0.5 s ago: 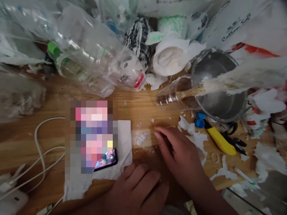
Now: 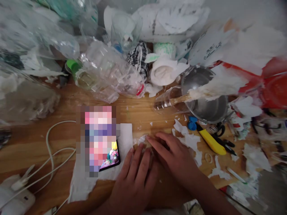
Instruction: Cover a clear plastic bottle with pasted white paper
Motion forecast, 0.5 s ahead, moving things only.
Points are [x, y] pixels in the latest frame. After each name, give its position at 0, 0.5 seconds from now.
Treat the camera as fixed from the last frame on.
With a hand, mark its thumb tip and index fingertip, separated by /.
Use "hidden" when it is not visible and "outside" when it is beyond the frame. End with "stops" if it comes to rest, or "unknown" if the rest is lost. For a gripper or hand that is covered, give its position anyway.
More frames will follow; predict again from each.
right hand: [159, 148]/[149, 139] outside

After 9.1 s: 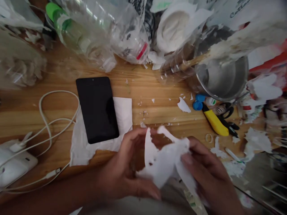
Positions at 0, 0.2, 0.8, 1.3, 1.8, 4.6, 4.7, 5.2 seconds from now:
torn white paper sheet: [165, 160] [155, 146] [159, 146] [154, 153] [150, 143] [145, 136] [146, 137] [149, 140]
left hand: [157, 200]/[149, 133] [146, 145]/[150, 142] [147, 145]/[146, 141] [145, 147]/[148, 132] [149, 161]/[155, 153] [141, 170]/[147, 167] [134, 158]/[144, 153] [138, 140]/[144, 132]
right hand: [183, 156]/[176, 154] [172, 148]/[169, 137] [173, 143]/[178, 121] [157, 134]/[156, 135] [152, 134]/[151, 130] [156, 133]/[150, 118] [157, 131]/[152, 126] [147, 133]/[149, 121]

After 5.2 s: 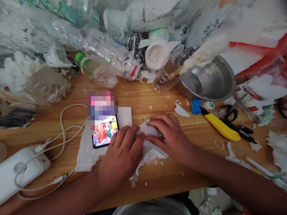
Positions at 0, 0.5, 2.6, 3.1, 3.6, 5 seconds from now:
torn white paper sheet: [149, 143] [147, 160] [140, 145] [140, 147] hidden [161, 126]
right hand: [147, 137]/[148, 125] [144, 154]/[141, 135] [143, 137]/[139, 126] [143, 136]/[145, 132] unknown

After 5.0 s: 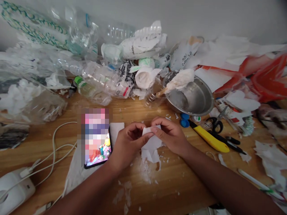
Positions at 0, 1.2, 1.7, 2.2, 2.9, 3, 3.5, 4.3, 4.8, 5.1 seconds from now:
torn white paper sheet: [152, 142] [156, 135] [156, 132] [158, 135] [157, 135] [158, 135] [157, 135] [156, 138] [152, 129] [153, 130]
left hand: [153, 133]/[146, 131] [151, 131]/[146, 126] [153, 134]/[149, 130] [155, 137]/[152, 135] [154, 135]/[150, 130] [154, 136]/[152, 132] [152, 134]/[151, 132] [153, 134]/[152, 134] [148, 127]/[147, 124] [152, 131]/[150, 129]
right hand: [152, 129]/[152, 131] [152, 129]/[152, 111] [151, 127]/[151, 129] [155, 129]/[153, 131] [152, 129]/[151, 129] [153, 130]/[151, 129] [153, 130]/[154, 131] [153, 127]/[151, 129] [151, 127]/[152, 125] [150, 127]/[149, 127]

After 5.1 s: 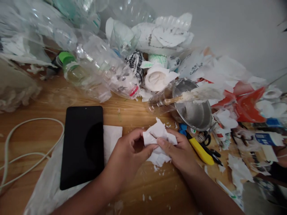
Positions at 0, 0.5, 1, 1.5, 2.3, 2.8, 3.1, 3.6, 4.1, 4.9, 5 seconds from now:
torn white paper sheet: [159, 142] [162, 146] [163, 147] [158, 140] [161, 146] [156, 140] [165, 129] [175, 139] [170, 141] [162, 125] [160, 127]
left hand: [158, 145]/[155, 141] [159, 148]/[157, 148] [162, 150]/[158, 148] [159, 143]/[156, 137] [164, 154]/[167, 153] [148, 130]/[154, 128] [161, 145]/[159, 139] [160, 148]/[153, 142] [156, 150]/[162, 144] [157, 143]/[155, 141] [159, 144]/[156, 142]
right hand: [156, 139]/[152, 136] [159, 140]/[155, 141] [160, 142]/[155, 139] [163, 140]/[155, 133] [162, 145]/[157, 138] [159, 191]/[159, 172] [162, 158]/[155, 140] [160, 143]/[160, 134] [157, 144]/[156, 135] unknown

